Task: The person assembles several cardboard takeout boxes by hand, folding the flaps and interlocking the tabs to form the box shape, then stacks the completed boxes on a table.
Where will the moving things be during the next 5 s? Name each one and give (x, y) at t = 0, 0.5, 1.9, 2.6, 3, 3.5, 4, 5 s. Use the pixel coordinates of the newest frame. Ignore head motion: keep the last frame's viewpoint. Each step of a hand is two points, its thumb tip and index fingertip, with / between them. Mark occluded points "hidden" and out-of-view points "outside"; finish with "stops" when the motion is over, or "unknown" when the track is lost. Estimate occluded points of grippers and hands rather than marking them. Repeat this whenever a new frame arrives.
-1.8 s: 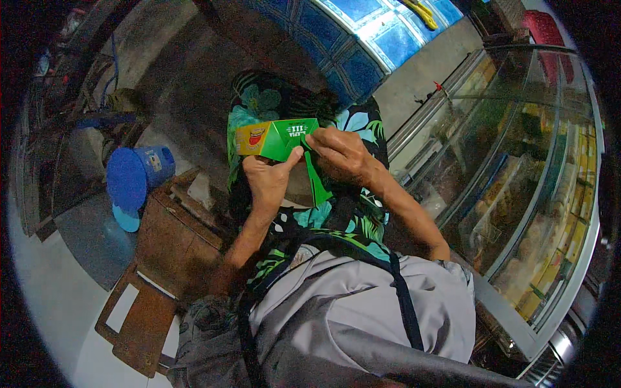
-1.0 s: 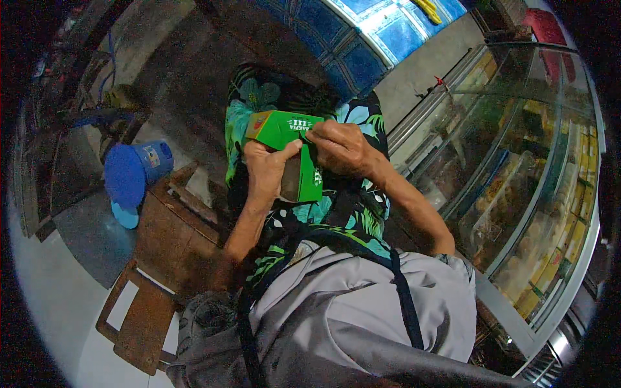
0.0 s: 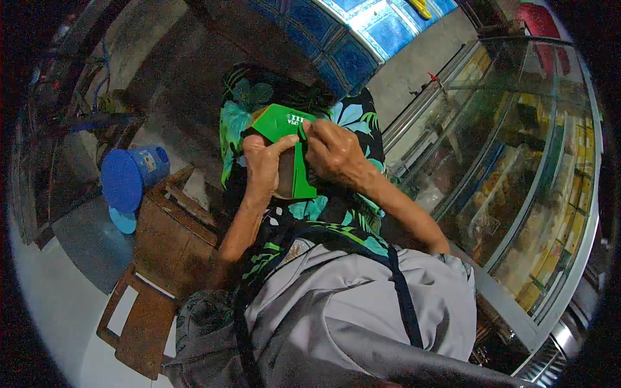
yellow and green cardboard box: (285, 139) (285, 139) (281, 146) (295, 107) (261, 182) (269, 176) stops
left hand: (297, 142)/(291, 127) (301, 143)/(292, 128) (286, 140)/(280, 126) (306, 134)/(306, 117) (272, 180)/(271, 168) (284, 169)/(294, 147) (288, 175)/(304, 152) (285, 174)/(298, 153)
right hand: (312, 150)/(311, 136) (316, 145)/(309, 130) (298, 140)/(297, 131) (310, 113)/(327, 106) (295, 148)/(291, 126) (304, 143)/(293, 133) (310, 155)/(305, 146) (310, 159)/(309, 148)

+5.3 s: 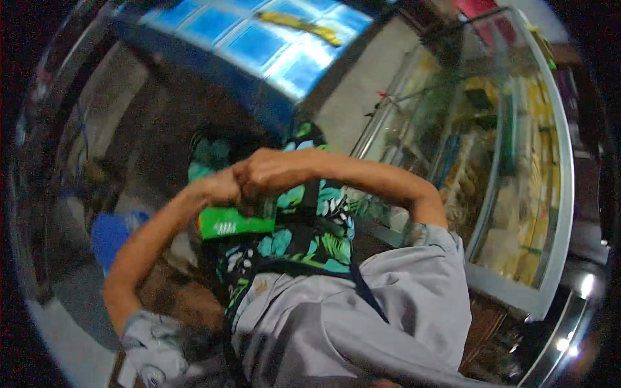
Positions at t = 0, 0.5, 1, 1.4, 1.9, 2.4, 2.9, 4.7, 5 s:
yellow and green cardboard box: (236, 219) (239, 220) (231, 225) (229, 225) (229, 231) (229, 211) (232, 182) (252, 199) (253, 206)
left hand: (243, 206)/(258, 183) (248, 214)/(260, 188) (245, 196)/(248, 195) (248, 193)/(248, 194) (246, 196)/(251, 191) (231, 182)/(236, 175) (241, 186)/(247, 182) (224, 204)/(221, 192) (240, 222)/(225, 202)
right hand: (259, 201)/(250, 198) (261, 200)/(257, 194) (260, 211)/(257, 205) (256, 206)/(256, 201) (259, 216)/(255, 209) (247, 195)/(240, 179) (263, 194)/(256, 178) (282, 194)/(269, 163) (286, 200)/(269, 180)

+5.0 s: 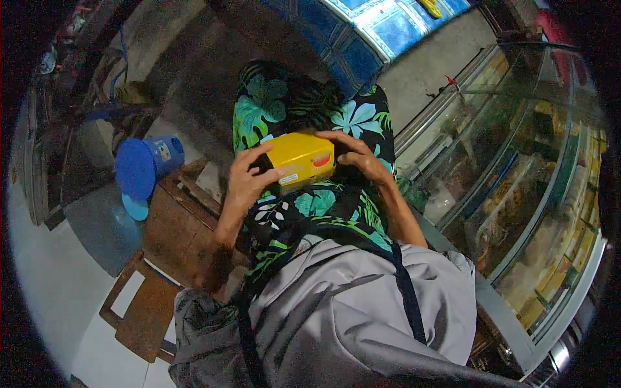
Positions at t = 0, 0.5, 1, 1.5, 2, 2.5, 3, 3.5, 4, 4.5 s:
yellow and green cardboard box: (299, 159) (284, 156) (277, 153) (301, 154) (305, 151) (278, 72) hidden hidden hidden hidden
left hand: (281, 174)/(268, 148) (284, 182)/(276, 139) (256, 152)/(256, 134) (301, 177)/(296, 132) (296, 135)/(288, 127) (233, 58)/(237, 52) unknown
right hand: (336, 161)/(322, 135) (303, 181)/(290, 143) (301, 183)/(283, 152) (309, 163)/(294, 137) (330, 136)/(330, 126) (349, 130)/(347, 84) (356, 129)/(345, 111) unknown

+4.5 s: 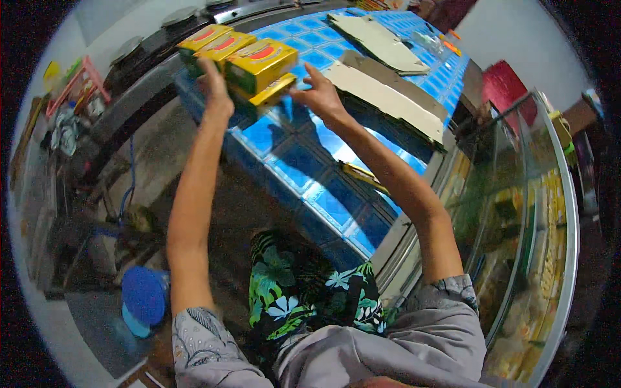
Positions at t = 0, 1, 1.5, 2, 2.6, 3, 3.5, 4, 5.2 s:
yellow and green cardboard box blank: (383, 94) (379, 91) (364, 265) (262, 304) (291, 317) (279, 300) (273, 295) (267, 280) (262, 285)
yellow utility knife: (364, 177) (364, 177) (364, 177) (364, 177) (364, 177) (364, 177) (364, 177) (364, 177) (310, 311)
left hand: (198, 60)/(208, 62) (231, 182)/(250, 173) (185, 373)/(70, 246) (250, 314)/(251, 307) (282, 332)/(297, 326) (289, 316)/(289, 312) (294, 318)/(296, 314) (290, 307)/(291, 304) (291, 316)/(287, 316)
right hand: (292, 90)/(307, 63) (379, 85)/(385, 90) (521, 223)/(494, 215) (304, 289)/(298, 272) (302, 348)/(298, 322) (331, 334)/(325, 325) (333, 330)/(324, 318) (338, 321)/(322, 317) (327, 319)/(315, 303)

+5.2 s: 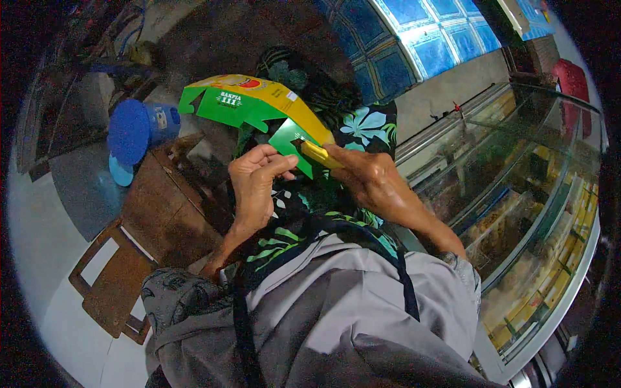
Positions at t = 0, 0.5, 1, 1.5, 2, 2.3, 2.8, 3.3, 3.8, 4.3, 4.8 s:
yellow and green cardboard box blank: (264, 109) (262, 113) (263, 113) (262, 117) (263, 123) (262, 118) (264, 121) (259, 115) (265, 123) (270, 123) (249, 142)
yellow utility knife: (320, 155) (319, 162) (318, 163) (316, 166) (311, 172) (313, 172) (316, 173) (329, 164) (441, 8) (451, 29) (451, 29)
left hand: (292, 157)/(288, 156) (283, 155)/(281, 162) (285, 156)/(284, 160) (290, 164)/(289, 160) (289, 167)/(287, 170) (287, 162)/(283, 166) (288, 163)/(284, 161) (267, 149)/(268, 151) (272, 149)/(267, 137) (278, 143)/(279, 131) (300, 161)/(300, 150)
right hand: (340, 173)/(331, 145) (352, 182)/(333, 154) (353, 188)/(333, 154) (349, 192)/(334, 157) (342, 194)/(330, 162) (344, 195)/(331, 163) (352, 194)/(335, 162) (348, 178)/(343, 151) (448, 27)/(451, 7) (339, 160)/(323, 135) (327, 170)/(320, 153)

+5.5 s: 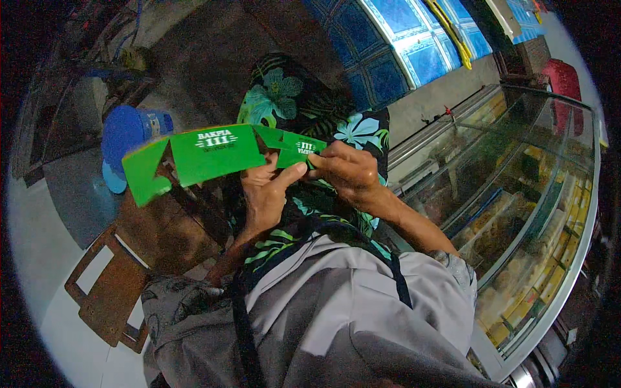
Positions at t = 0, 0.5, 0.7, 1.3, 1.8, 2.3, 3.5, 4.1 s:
yellow and green cardboard box blank: (238, 152) (274, 120) (286, 128) (296, 161) (290, 140) (291, 148) (288, 187) (283, 195)
left hand: (302, 166)/(305, 156) (296, 171)/(301, 155) (284, 176)/(292, 167) (279, 177)/(281, 173) (288, 173)/(287, 172) (285, 182)/(291, 179) (295, 169)/(304, 167) (303, 179)/(304, 174)
right hand: (319, 177)/(315, 161) (307, 140)/(310, 137) (301, 127)/(297, 108) (317, 141)/(326, 134) (307, 170)/(305, 168) (308, 182)/(303, 178) (329, 172)/(314, 167) (319, 178)/(310, 154)

